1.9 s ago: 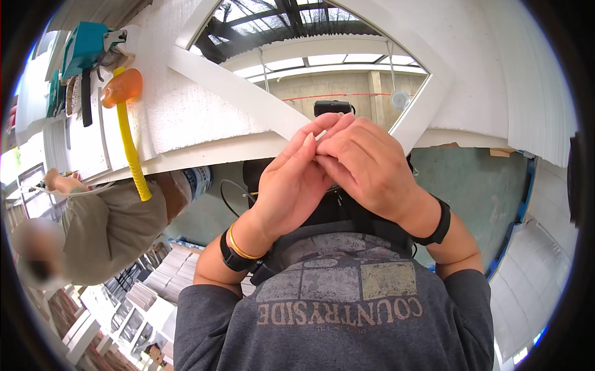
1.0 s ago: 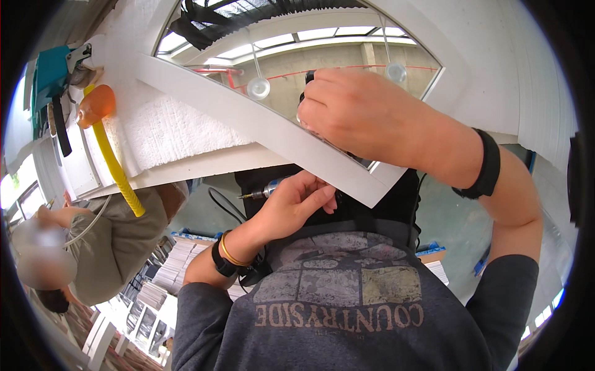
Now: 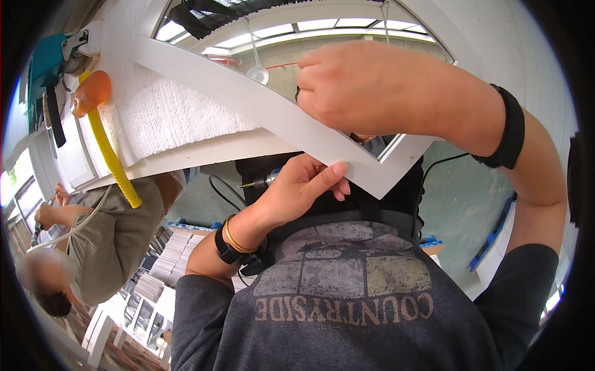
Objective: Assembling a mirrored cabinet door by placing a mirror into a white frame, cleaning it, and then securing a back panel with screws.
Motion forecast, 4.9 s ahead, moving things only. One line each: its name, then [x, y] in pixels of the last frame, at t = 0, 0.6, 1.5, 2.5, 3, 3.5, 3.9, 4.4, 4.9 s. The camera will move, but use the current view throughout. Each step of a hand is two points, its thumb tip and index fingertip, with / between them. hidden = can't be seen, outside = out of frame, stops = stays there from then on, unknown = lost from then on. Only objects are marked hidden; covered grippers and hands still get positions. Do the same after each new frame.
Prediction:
white framed mirror door: [305, 45] [303, 45] [307, 47] [318, 49] [319, 46] [301, 38] [300, 39] [318, 47] [296, 43]
small metal screw: hidden hidden hidden hidden [438, 175] [427, 170] [426, 181] [426, 193] [376, 113]
left hand: [342, 164]/[350, 175] [342, 164]/[350, 176] [341, 163]/[347, 176] [340, 165]/[346, 174] [338, 167]/[344, 174] [343, 173]/[350, 175] [348, 176]/[356, 175] [332, 170]/[340, 173] [343, 168]/[352, 167]
right hand: [351, 106]/[345, 98] [350, 104]/[343, 99] [359, 122]/[356, 115] [393, 149]/[393, 142] [447, 175]/[449, 173] [427, 176]/[438, 169] [422, 192]/[425, 187] [434, 192]/[434, 183] [388, 114]/[384, 106]

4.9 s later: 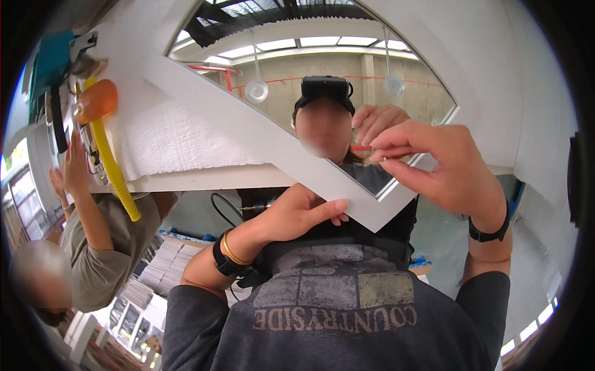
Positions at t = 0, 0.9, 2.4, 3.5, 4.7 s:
white framed mirror door: [311, 79] [302, 60] [292, 65] [306, 72] [313, 80]
right hand: [393, 161]/[390, 154] [263, 97]/[257, 90] [282, 108]/[269, 100] [341, 164]/[342, 154] [348, 169]/[347, 159]

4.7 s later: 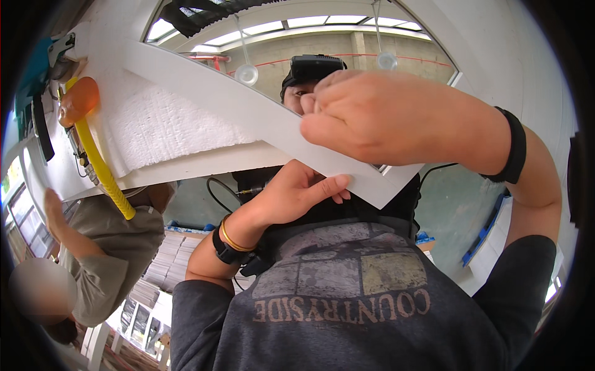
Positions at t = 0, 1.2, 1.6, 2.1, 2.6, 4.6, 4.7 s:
white framed mirror door: [302, 51] [307, 55] [312, 55] [301, 53] [299, 32] [330, 76] [339, 75]
left hand: [346, 178]/[351, 177] [342, 176]/[344, 177] [342, 180]/[346, 178] [348, 189]/[354, 184] [351, 185]/[358, 180] [319, 221]/[323, 193] [316, 229]/[320, 199]
right hand: [348, 142]/[346, 131] [379, 160]/[375, 155] [382, 127]/[380, 125] [490, 79]/[493, 72] [489, 80]/[492, 77] [480, 103]/[476, 109] [488, 116]/[480, 117]

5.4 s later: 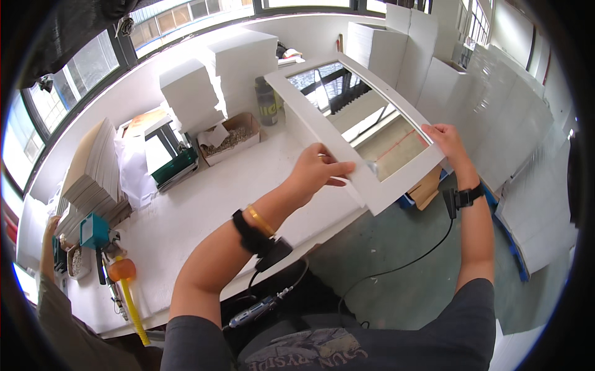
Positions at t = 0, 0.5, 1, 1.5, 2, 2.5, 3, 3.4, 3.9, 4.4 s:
white framed mirror door: [361, 119] [364, 106] [360, 109] [354, 110] stops
left hand: [353, 163]/[344, 155] [375, 136]/[363, 139] [364, 138]/[358, 142] [358, 137]/[350, 137] [364, 145]/[354, 145] [356, 139]/[353, 150] [350, 131]/[339, 136] [350, 129]/[346, 143] [285, 105]/[279, 96] [289, 96]/[292, 90]
right hand: [424, 128]/[424, 137] [418, 110]/[419, 118] [408, 114]/[411, 123] [403, 117]/[406, 125] [408, 119]/[407, 125] [409, 120]/[410, 125] [409, 120]/[410, 125] [409, 122]/[411, 125] [410, 178]/[417, 178] [386, 180]/[397, 184]

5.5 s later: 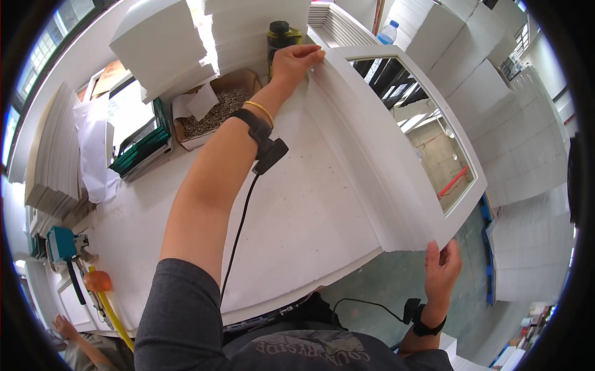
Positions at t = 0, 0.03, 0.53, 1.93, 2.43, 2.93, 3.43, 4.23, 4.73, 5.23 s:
empty white door frame: [344, 22] [344, 22] [344, 22] [344, 22] [344, 22] [328, 20] [336, 18] outside [180, 264] [191, 243]
left hand: [323, 55]/[319, 51] [324, 55]/[319, 51] [323, 54]/[320, 51] [212, 251]/[215, 246] [196, 286]/[195, 283] [201, 295]/[199, 293] [199, 298]/[197, 294] [194, 290]/[191, 285] [127, 280]/[137, 267] [144, 256]/[135, 252]
right hand: [431, 242]/[435, 243] [431, 241]/[435, 242] [429, 243]/[435, 244] [336, 159]/[320, 167] [277, 19]/[290, 15] [332, 51]/[342, 42] [335, 46]/[348, 43] outside [300, 270]/[287, 258] [242, 248]/[238, 229]

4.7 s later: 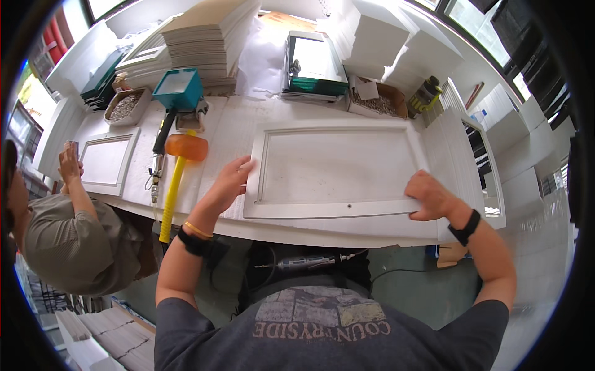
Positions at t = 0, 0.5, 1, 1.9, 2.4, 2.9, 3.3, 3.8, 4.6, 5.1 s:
rectangular mirror pane: [314, 58] [314, 58] [314, 58] [314, 63] [318, 75] [330, 85] [346, 143] [350, 128] [337, 114] [346, 122]
left hand: [251, 161]/[254, 162] [265, 158]/[252, 152] [292, 76]/[284, 78] [280, 81]/[280, 90] [296, 108]/[296, 117] [305, 119]/[300, 135] [266, 82]/[268, 96] [278, 84]/[279, 88] [272, 79]/[271, 82] [259, 108]/[261, 109]
right hand: [412, 212]/[413, 198] [373, 187]/[373, 176] [344, 93]/[341, 102] [344, 95]/[332, 95] [361, 111]/[353, 110] [398, 103]/[388, 104] [430, 118]/[424, 121] [431, 118]/[421, 119] [409, 104]/[403, 104] [417, 131]/[415, 129]

